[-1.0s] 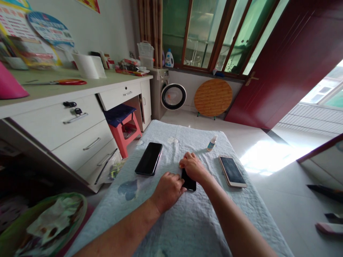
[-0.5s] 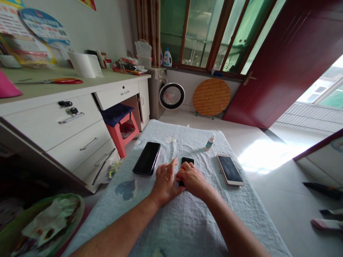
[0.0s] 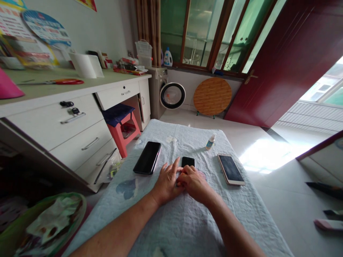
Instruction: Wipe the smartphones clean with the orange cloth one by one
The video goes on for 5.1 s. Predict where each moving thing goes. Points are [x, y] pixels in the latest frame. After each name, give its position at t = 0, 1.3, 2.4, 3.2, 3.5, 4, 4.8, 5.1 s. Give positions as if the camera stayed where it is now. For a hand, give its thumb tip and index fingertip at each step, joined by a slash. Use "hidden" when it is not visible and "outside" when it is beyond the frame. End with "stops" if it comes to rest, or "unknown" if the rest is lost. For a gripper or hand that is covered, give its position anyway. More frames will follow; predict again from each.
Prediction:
silver iPhone with black screen: [188, 164] [189, 172] stops
orange cloth: [180, 181] [193, 170] [188, 159] [192, 160] [192, 173] [190, 172] [196, 166] [191, 170]
left hand: [183, 186]/[180, 158] [186, 188]/[188, 176] stops
right hand: [179, 183]/[179, 185] [196, 170]/[192, 170] [189, 165]/[186, 160] [194, 162]/[191, 163] [197, 175]/[191, 176] [192, 171]/[188, 173] [197, 165]/[196, 170] [193, 170]/[191, 172]

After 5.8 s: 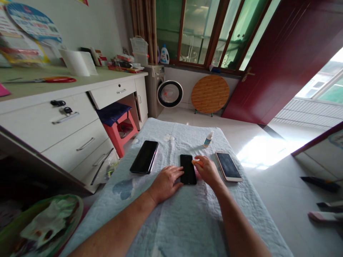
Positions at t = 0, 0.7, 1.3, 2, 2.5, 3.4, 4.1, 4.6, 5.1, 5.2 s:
orange cloth: [195, 162] [198, 177] [197, 185] [186, 183] [196, 183] [181, 183] [191, 184] [183, 184] [200, 180] [200, 177]
right hand: [195, 162]/[194, 161] [198, 179]/[199, 184] [197, 190]/[194, 190] [185, 183]/[184, 183] [197, 182]/[196, 182] [181, 183]/[178, 180] [192, 184]/[191, 184] [183, 183]/[182, 181] [201, 181]/[199, 181] [198, 178]/[198, 178]

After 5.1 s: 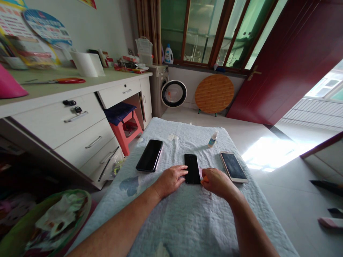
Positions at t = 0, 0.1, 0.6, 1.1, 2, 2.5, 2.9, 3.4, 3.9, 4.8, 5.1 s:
orange cloth: [204, 180] [204, 177] [197, 179] [195, 158] [196, 174] [193, 156] [188, 158] [191, 158] [184, 156] [190, 154] [185, 154]
left hand: [184, 180]/[190, 174] [184, 180]/[190, 173] [190, 185]/[190, 173] [188, 185]/[190, 173] [188, 185]/[190, 177] [190, 184]/[190, 178] [191, 184]/[190, 179] [190, 184]/[190, 181] [190, 184]/[190, 179] stops
right hand: [205, 181]/[204, 181] [202, 177]/[203, 178] [199, 181]/[195, 182] [197, 159]/[194, 162] [197, 175]/[192, 178] [193, 156]/[192, 160] [190, 160]/[187, 163] [192, 158]/[190, 163] [187, 155]/[184, 158] [191, 152]/[189, 154] [186, 153]/[185, 155]

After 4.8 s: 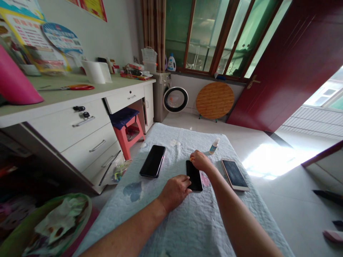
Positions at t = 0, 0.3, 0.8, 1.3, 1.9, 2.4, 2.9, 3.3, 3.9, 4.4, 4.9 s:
orange cloth: [191, 161] [186, 160] [198, 162] [203, 177] [204, 194] [197, 193] [192, 192] [207, 192] [195, 176] [190, 185] [188, 174]
left hand: [191, 191]/[192, 186] [190, 190]/[193, 184] [191, 190]/[193, 184] [191, 190]/[192, 184] [191, 190]/[193, 185] [187, 184]/[194, 182] [187, 185]/[193, 184] [185, 190]/[193, 184] [192, 191]/[193, 184] [193, 190]/[189, 167] [192, 193]/[191, 191]
right hand: [193, 159]/[190, 161] [188, 159]/[186, 161] [199, 161]/[198, 164] [203, 178]/[202, 183] [203, 193]/[202, 198] [196, 192]/[197, 193] [191, 191]/[191, 190] [206, 191]/[206, 192] [196, 175]/[194, 177] [194, 184]/[190, 189] [192, 174]/[188, 178]

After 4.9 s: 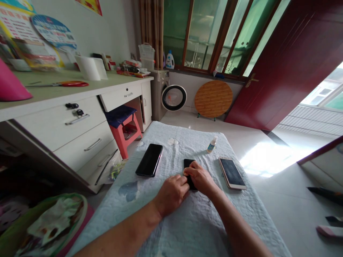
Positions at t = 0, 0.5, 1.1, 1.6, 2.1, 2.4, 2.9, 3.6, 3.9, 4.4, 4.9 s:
silver iPhone with black screen: [190, 175] [191, 176] [192, 176] [192, 174] [191, 174] [192, 174] [192, 174] [192, 174] [189, 172] [185, 171] [184, 169]
orange cloth: [185, 173] [185, 166] [184, 160] [195, 161] [200, 176] [203, 182] [205, 185] [205, 184] [202, 184] [199, 186] [197, 185]
left hand: [190, 191]/[188, 190] [193, 191]/[194, 192] [192, 191]/[193, 193] [191, 191]/[193, 195] [192, 191]/[192, 195] [191, 191]/[191, 196] [189, 188]/[188, 180] [190, 191]/[189, 179] [194, 191]/[189, 180] [187, 183]/[187, 171] [181, 178]/[181, 168]
right hand: [190, 173]/[185, 177] [185, 176]/[184, 178] [185, 159]/[182, 161] [196, 160]/[195, 163] [200, 175]/[200, 181] [201, 183]/[204, 190] [202, 182]/[199, 181] [202, 178]/[199, 178] [200, 178]/[196, 175] [196, 182]/[189, 174] [194, 181]/[189, 173]

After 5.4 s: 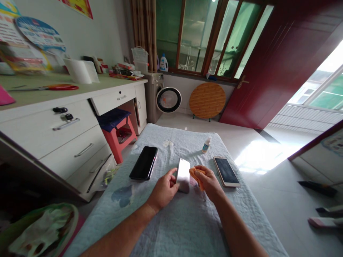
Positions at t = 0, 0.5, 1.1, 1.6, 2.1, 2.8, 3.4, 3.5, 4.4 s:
orange cloth: [197, 176] [191, 176] [187, 179] [187, 187] [185, 176] [189, 190] [187, 181] stops
left hand: [179, 185]/[178, 169] [180, 192]/[180, 173] [182, 194]/[180, 177] [183, 194]/[181, 177] [181, 194]/[181, 174] [182, 194]/[181, 177] [181, 194]/[181, 177] [181, 194]/[181, 177] [186, 192]/[183, 186]
right hand: [194, 170]/[193, 171] [188, 175]/[188, 175] [188, 180]/[184, 181] [189, 189]/[183, 190] [187, 177]/[182, 178] [193, 192]/[184, 195] [188, 182]/[184, 184] [188, 180]/[184, 181] [186, 180]/[183, 181]

